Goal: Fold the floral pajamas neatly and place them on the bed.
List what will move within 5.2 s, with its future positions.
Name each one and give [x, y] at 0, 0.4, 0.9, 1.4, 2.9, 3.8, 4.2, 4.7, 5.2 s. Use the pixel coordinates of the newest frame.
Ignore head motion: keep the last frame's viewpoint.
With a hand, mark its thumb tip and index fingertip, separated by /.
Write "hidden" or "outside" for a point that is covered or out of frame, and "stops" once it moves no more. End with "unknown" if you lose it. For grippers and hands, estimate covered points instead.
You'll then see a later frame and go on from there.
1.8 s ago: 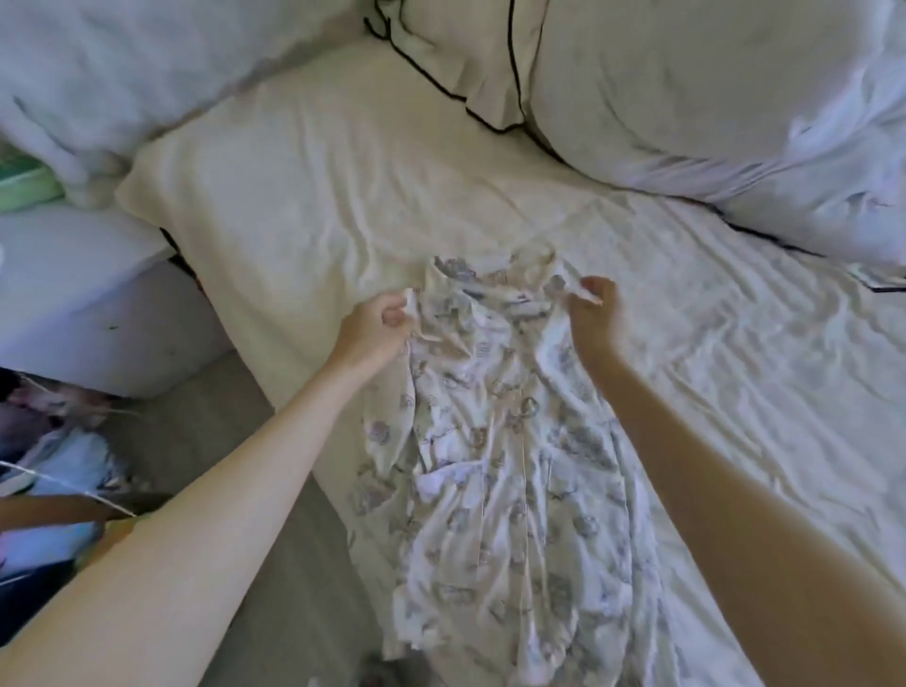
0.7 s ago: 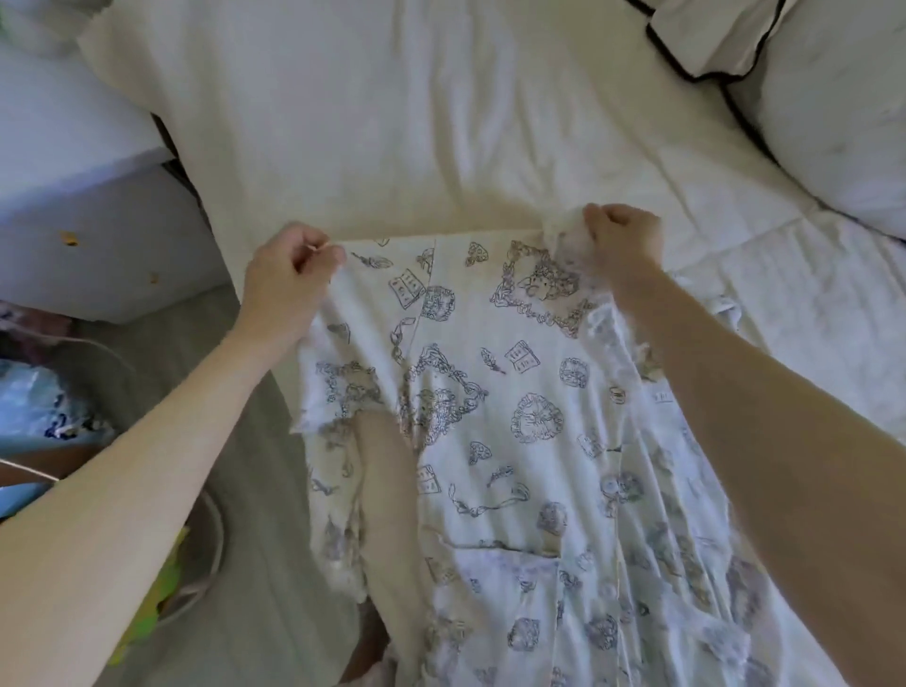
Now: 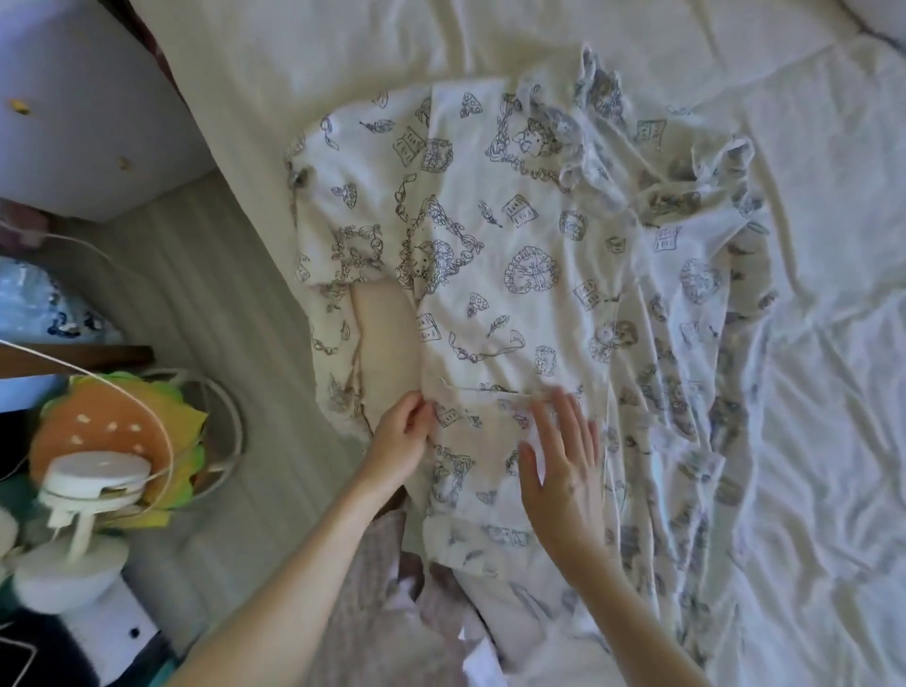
white patterned pajama top: [566, 333] [576, 344] [577, 365] [573, 390] [560, 383] [591, 411] [603, 415] [593, 383] [615, 387]
left hand: [431, 402]/[446, 411] [446, 529]/[455, 524] [406, 569]/[380, 596] [378, 615]/[373, 588] [538, 599]/[591, 569] [580, 644]/[606, 613] [592, 648]/[626, 616] [635, 478]/[652, 427] [646, 487]/[670, 427]
right hand: [528, 441]/[534, 398] [515, 542]/[526, 497] [507, 637]/[516, 561] [533, 610]/[516, 567] [686, 602]/[742, 589] [686, 633]/[677, 630] [729, 653]/[732, 666] [765, 407]/[767, 408] outside

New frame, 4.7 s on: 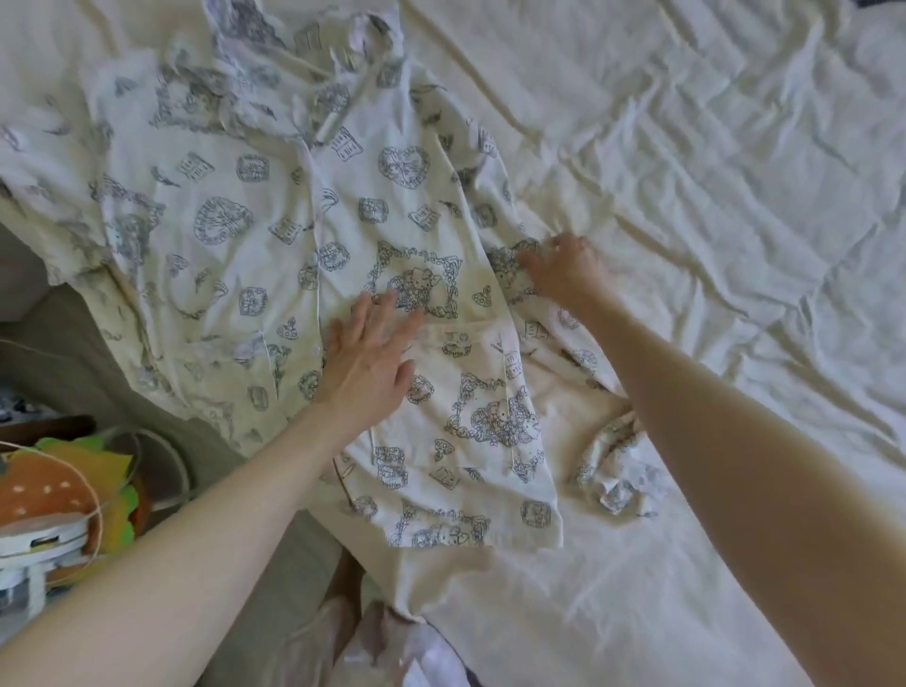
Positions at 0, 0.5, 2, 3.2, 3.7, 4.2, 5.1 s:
white patterned pajama top: [326, 276] [347, 273] [324, 287] [386, 269] [350, 279] [332, 279] [286, 266]
left hand: [408, 356]/[413, 303] [433, 364]/[422, 295] [220, 360]/[242, 363] [481, 80]/[477, 112] [414, 203]/[409, 202] [340, 219]/[345, 226] [209, 321]/[218, 330]
right hand: [522, 248]/[544, 253] [660, 108]/[652, 110] [478, 333]/[466, 339] [525, 233]/[527, 228] [453, 266]/[446, 272] [392, 296]/[374, 311] [271, 352]/[270, 348]

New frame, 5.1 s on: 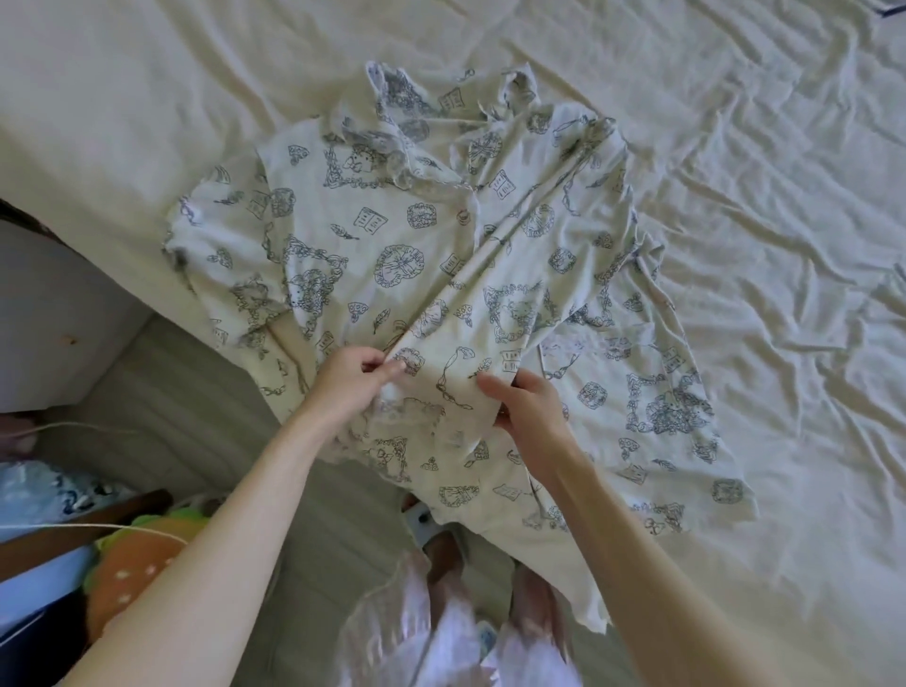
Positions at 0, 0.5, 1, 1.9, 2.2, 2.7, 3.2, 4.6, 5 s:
white patterned pajama top: [474, 297] [470, 302] [470, 303] [478, 308] [460, 292] [494, 309] [500, 312] [517, 308] [516, 305]
left hand: [403, 360]/[405, 368] [344, 380]/[350, 376] [320, 372]/[330, 372] [212, 332]/[215, 340] [243, 289]/[238, 290] [343, 322]/[303, 317] [380, 256]/[389, 276] [598, 413]/[585, 419] [632, 429]/[621, 443]
right hand: [476, 378]/[472, 376] [427, 416]/[426, 414] [403, 440]/[404, 440] [400, 371]/[415, 306] [418, 351]/[426, 304] [503, 390]/[517, 337] [558, 352]/[552, 335] [708, 377]/[714, 386] [684, 404]/[675, 417]

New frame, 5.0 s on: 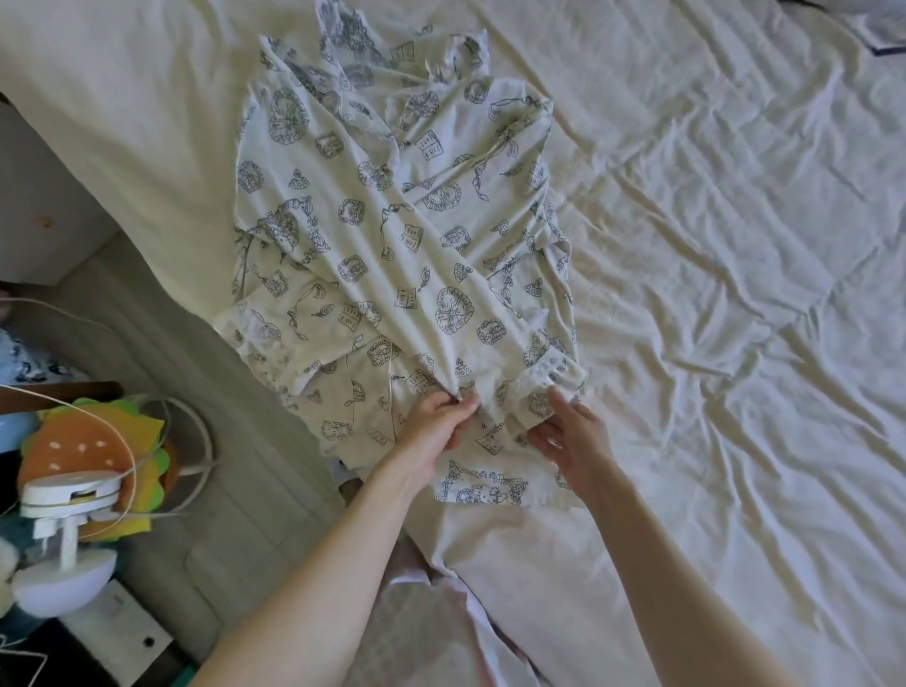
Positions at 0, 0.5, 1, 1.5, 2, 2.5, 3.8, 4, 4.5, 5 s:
white patterned pajama top: [411, 262] [407, 261] [398, 278] [386, 287] [372, 342] [385, 387] [392, 159] [393, 155] [396, 166] [435, 140]
left hand: [484, 398]/[475, 410] [299, 387]/[301, 374] [264, 341]/[251, 344] [252, 452]/[253, 451] [191, 552]/[194, 550] [103, 490]/[108, 488] [230, 262]/[258, 286] [204, 248]/[216, 254] [211, 252]/[244, 278] [308, 115]/[300, 133]
right hand: [545, 388]/[537, 399] [586, 421]/[593, 422] [571, 450]/[571, 461] [560, 493]/[562, 488] [576, 570]/[576, 564] [691, 529]/[693, 538] [559, 277]/[549, 287] [606, 268]/[597, 269] [569, 267]/[605, 250] [475, 240]/[456, 239]

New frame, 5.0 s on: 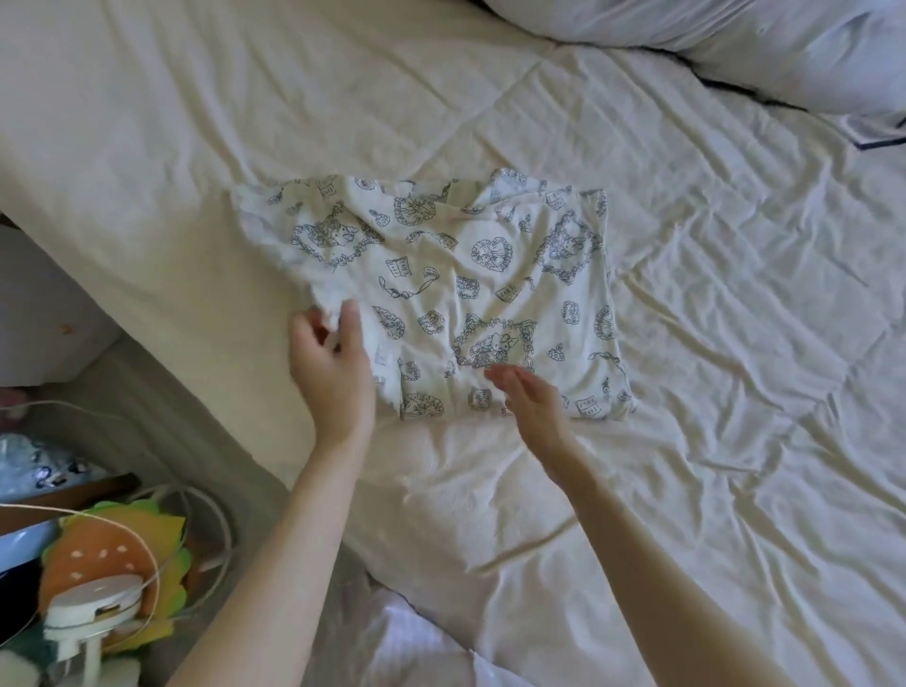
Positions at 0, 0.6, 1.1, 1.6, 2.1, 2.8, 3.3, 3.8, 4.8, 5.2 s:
white patterned pajama top: [460, 295] [529, 296] [534, 301] [534, 330] [528, 415] [517, 363] [520, 362] [513, 378] outside outside
left hand: [344, 300]/[339, 320] [481, 416]/[480, 373] [478, 410]/[473, 384] [464, 425]/[449, 409] [438, 453]/[421, 448] [455, 327]/[429, 336] [454, 334]/[455, 345] [444, 361]/[442, 359] outside outside
right hand: [501, 373]/[482, 371] [613, 384]/[613, 390] [614, 402]/[619, 404] [615, 448]/[615, 446] [630, 494]/[648, 504] [540, 384]/[549, 345] [616, 350]/[595, 372] [602, 379]/[605, 382] outside outside

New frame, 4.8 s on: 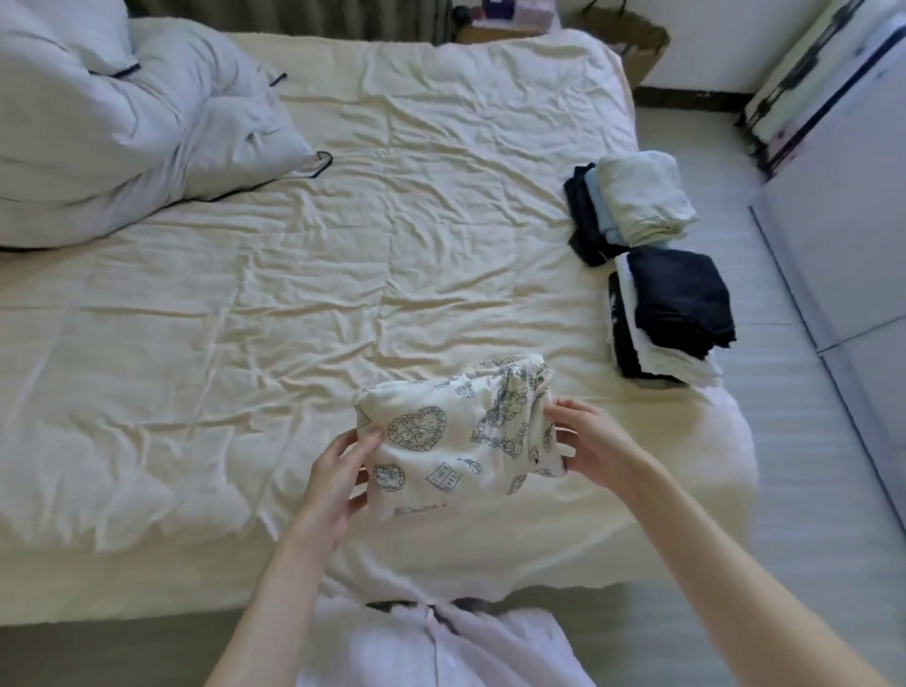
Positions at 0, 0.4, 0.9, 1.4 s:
white patterned pajama top: [457, 436] [565, 401] [726, 286] [716, 291]
left hand: [382, 432]/[383, 428] [509, 350]/[502, 355] [715, 207]/[698, 219] [701, 278]/[694, 248]
right hand: [539, 410]/[538, 412] [648, 419]/[648, 418] [781, 338]/[787, 331] [732, 329]/[738, 326]

